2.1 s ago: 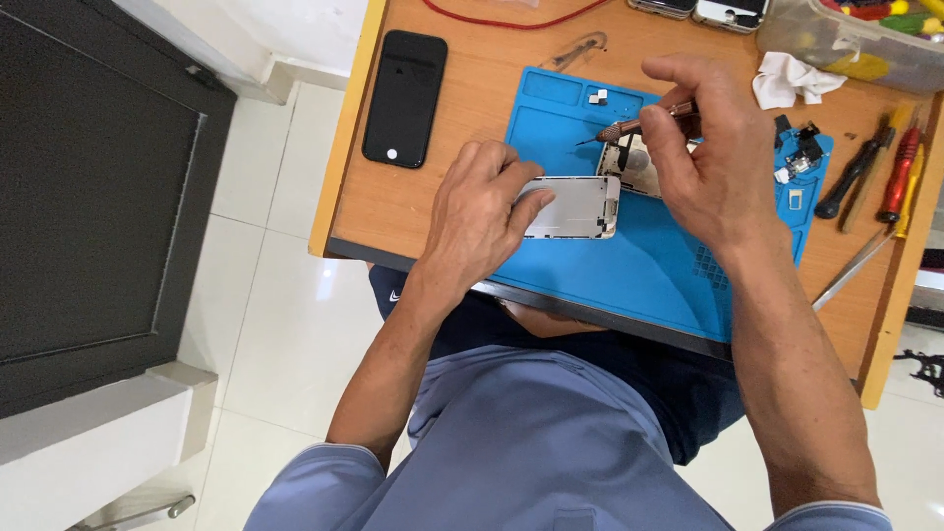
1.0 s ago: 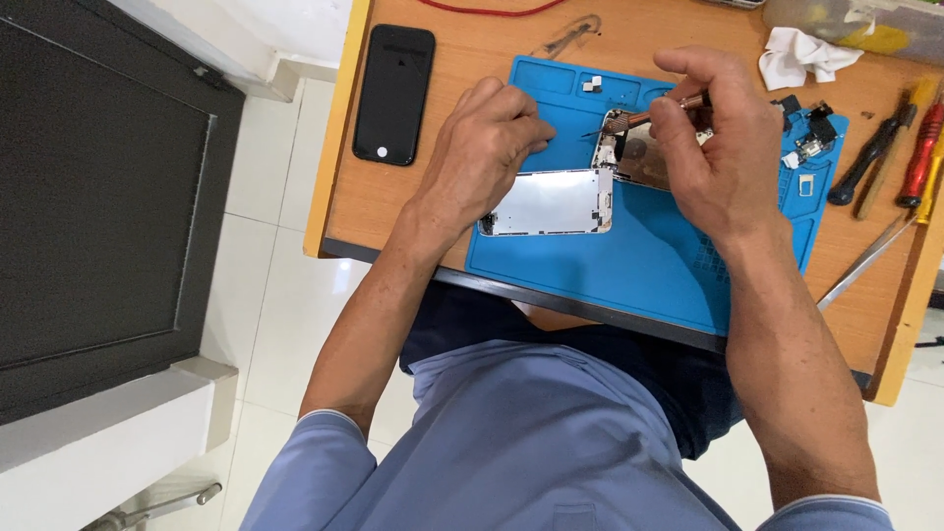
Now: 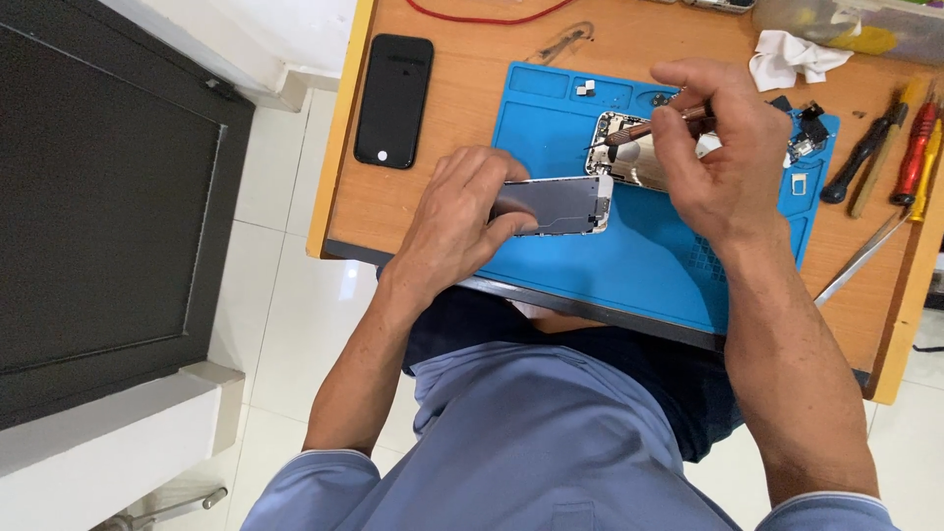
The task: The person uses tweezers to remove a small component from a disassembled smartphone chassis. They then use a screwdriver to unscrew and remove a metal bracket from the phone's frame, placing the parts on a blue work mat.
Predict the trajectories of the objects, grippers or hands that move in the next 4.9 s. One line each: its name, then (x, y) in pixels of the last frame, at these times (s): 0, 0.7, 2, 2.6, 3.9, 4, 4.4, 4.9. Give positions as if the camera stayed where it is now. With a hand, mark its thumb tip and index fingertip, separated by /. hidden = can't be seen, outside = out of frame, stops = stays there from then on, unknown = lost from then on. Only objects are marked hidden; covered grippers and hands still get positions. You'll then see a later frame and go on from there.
white phone screen assembly: (547, 207) (551, 215) (551, 227) (551, 226) (547, 221) (543, 215) (551, 208) (565, 181)
copper precision screwdriver: (652, 125) (686, 199) (651, 232) (615, 231) (652, 235) (671, 242) (665, 225) (612, 246)
left hand: (536, 220)/(523, 181) (534, 212)/(526, 211) (533, 225)/(524, 224) (530, 225)/(524, 223) (529, 222)/(531, 214) (523, 214)/(524, 208) (531, 216)/(528, 201) (532, 200)/(517, 185)
right hand: (664, 106)/(659, 72) (695, 212)/(702, 196) (635, 246)/(657, 228) (610, 247)/(617, 229) (652, 241)/(672, 224) (686, 236)/(698, 228) (632, 220)/(631, 214) (561, 234)/(574, 224)

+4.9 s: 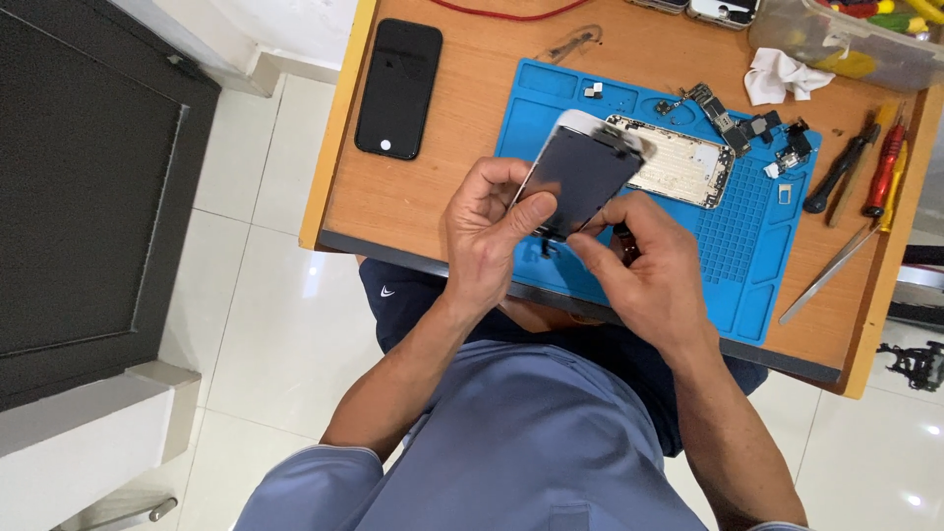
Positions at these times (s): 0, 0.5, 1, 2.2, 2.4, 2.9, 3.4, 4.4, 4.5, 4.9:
white phone screen assembly: (577, 178) (566, 207) (563, 210) (574, 202) (572, 216) (578, 220) (560, 218) (576, 217) (576, 217) (568, 218)
copper precision screwdriver: (624, 245) (643, 231) (646, 231) (731, 249) (731, 256) (704, 276) (634, 243) stops
left hand: (550, 196)/(534, 180) (526, 194)/(509, 179) (520, 199)/(512, 191) (524, 199)/(514, 169) (562, 216)/(565, 187) (575, 223)/(575, 214) stops
right hand: (573, 231)/(586, 222) (628, 219)/(621, 218) (624, 217)/(620, 217) (711, 237)/(728, 206) (710, 251)/(730, 207) (704, 283)/(728, 271) (627, 242)/(637, 239) (632, 250)/(635, 245) stops

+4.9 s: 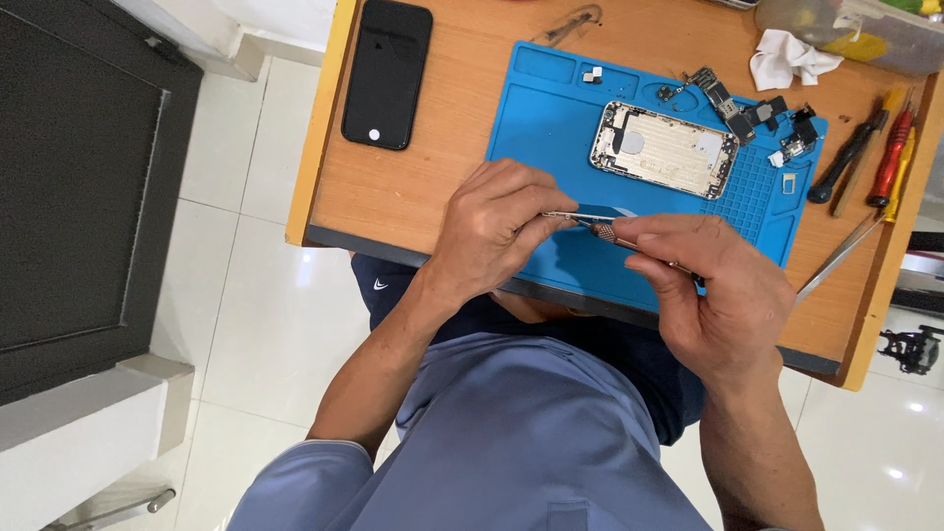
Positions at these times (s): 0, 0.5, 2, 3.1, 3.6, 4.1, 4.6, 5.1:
white phone screen assembly: (566, 214) (561, 214) (546, 176) (542, 179) (541, 178) (565, 198) (573, 214) (572, 218)
copper precision screwdriver: (637, 246) (624, 244) (710, 267) (713, 268) (735, 255) (655, 216) (647, 250) (644, 257)
left hand: (572, 215)/(571, 208) (571, 215)/(572, 209) (516, 167)/(524, 156) (514, 168)/(519, 162) (513, 170)/(518, 160) (529, 202)/(529, 185) (548, 203)/(553, 189) (546, 205)/(550, 191)
right hand: (632, 251)/(640, 249) (625, 251)/(629, 248) (699, 229)/(702, 200) (706, 226)/(712, 199) (731, 228)/(725, 212) (604, 188)/(606, 180) (588, 215)/(588, 206) (586, 227)/(586, 211)

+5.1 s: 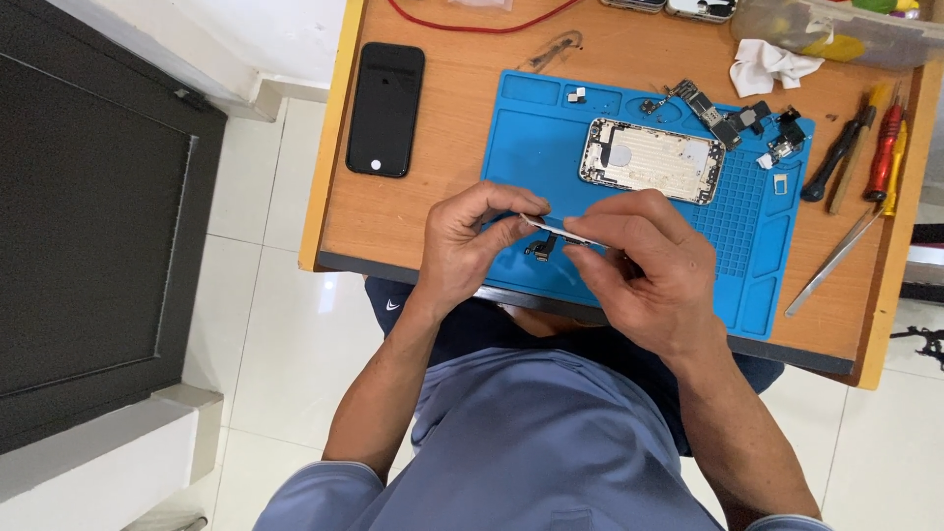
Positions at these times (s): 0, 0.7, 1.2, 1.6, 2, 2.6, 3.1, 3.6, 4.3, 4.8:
white phone screen assembly: (559, 230) (543, 181) (526, 193) (513, 220) (512, 209) (506, 224) (521, 219) (539, 212) (556, 184) (556, 184)
copper precision screwdriver: (627, 263) (659, 231) (684, 275) (683, 251) (685, 249) (687, 230) (679, 239) (671, 248) (616, 250) (634, 251)
left hand: (536, 219)/(538, 205) (522, 206)/(506, 198) (517, 214)/(500, 217) (498, 233)/(477, 256) (489, 211)/(482, 237) (486, 224)/(471, 250) (498, 224)/(479, 243) (516, 248)/(516, 247) (532, 246)/(531, 244) (537, 245)/(533, 242)
right hand: (571, 238)/(568, 222) (629, 217)/(632, 172) (682, 217)/(672, 189) (657, 226)/(640, 205) (655, 221)/(640, 211) (577, 174)/(551, 162) (615, 145)/(591, 128) (673, 235)/(675, 206) (609, 258)/(605, 233) (620, 257)/(614, 225)

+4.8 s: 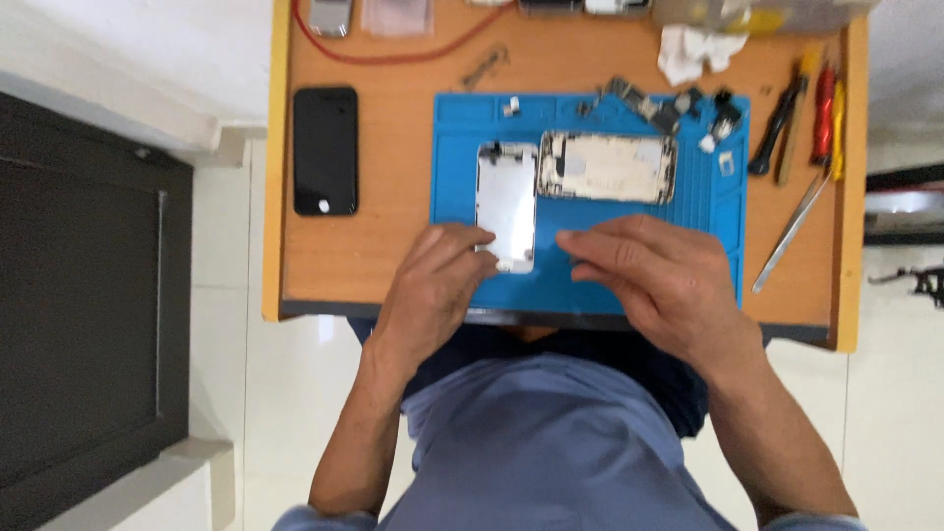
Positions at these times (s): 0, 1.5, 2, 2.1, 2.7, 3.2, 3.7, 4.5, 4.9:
copper precision screwdriver: (584, 263) (616, 182) (562, 216) (556, 217) (544, 238) (541, 240) (531, 245) (517, 246) (510, 246)
left hand: (493, 265)/(489, 263) (490, 253)/(484, 251) (490, 256)/(491, 252) (492, 256)/(491, 252) (489, 256)/(489, 254) (490, 257)/(490, 255) (490, 258)/(490, 254) (511, 265)/(504, 257) (522, 257)/(506, 246)
right hand: (572, 270)/(560, 239) (606, 162)/(609, 134) (556, 222)/(550, 195) (548, 227)/(544, 203) (529, 253)/(525, 227) (520, 255)/(524, 232) (505, 251)/(521, 243) (499, 262)/(459, 228) (492, 254)/(504, 243)

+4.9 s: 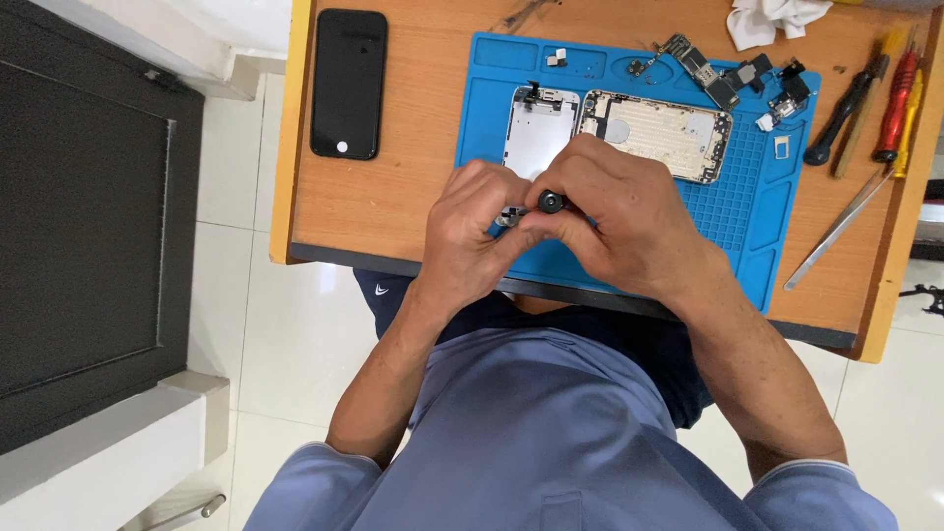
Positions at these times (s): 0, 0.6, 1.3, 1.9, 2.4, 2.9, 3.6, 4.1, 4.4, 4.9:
copper precision screwdriver: (540, 207) (564, 192) (564, 197) (529, 213) (541, 201) (548, 198) (554, 215) (575, 213) (578, 224) (596, 218)
left hand: (552, 220)/(535, 208) (465, 201)/(468, 185) (449, 197)/(458, 184) (526, 220)/(536, 197) (536, 221)/(530, 208) (541, 224)/(543, 204) (542, 231)/(535, 191) (488, 225)/(487, 214) stops
right hand: (519, 214)/(534, 203) (538, 205)/(541, 201) (537, 208)/(542, 205) (550, 202)/(512, 160) (520, 228)/(511, 155) (536, 207)/(518, 154) (538, 224)/(539, 210) (564, 220)/(550, 202) (551, 229)/(557, 221) (574, 220)/(571, 215)

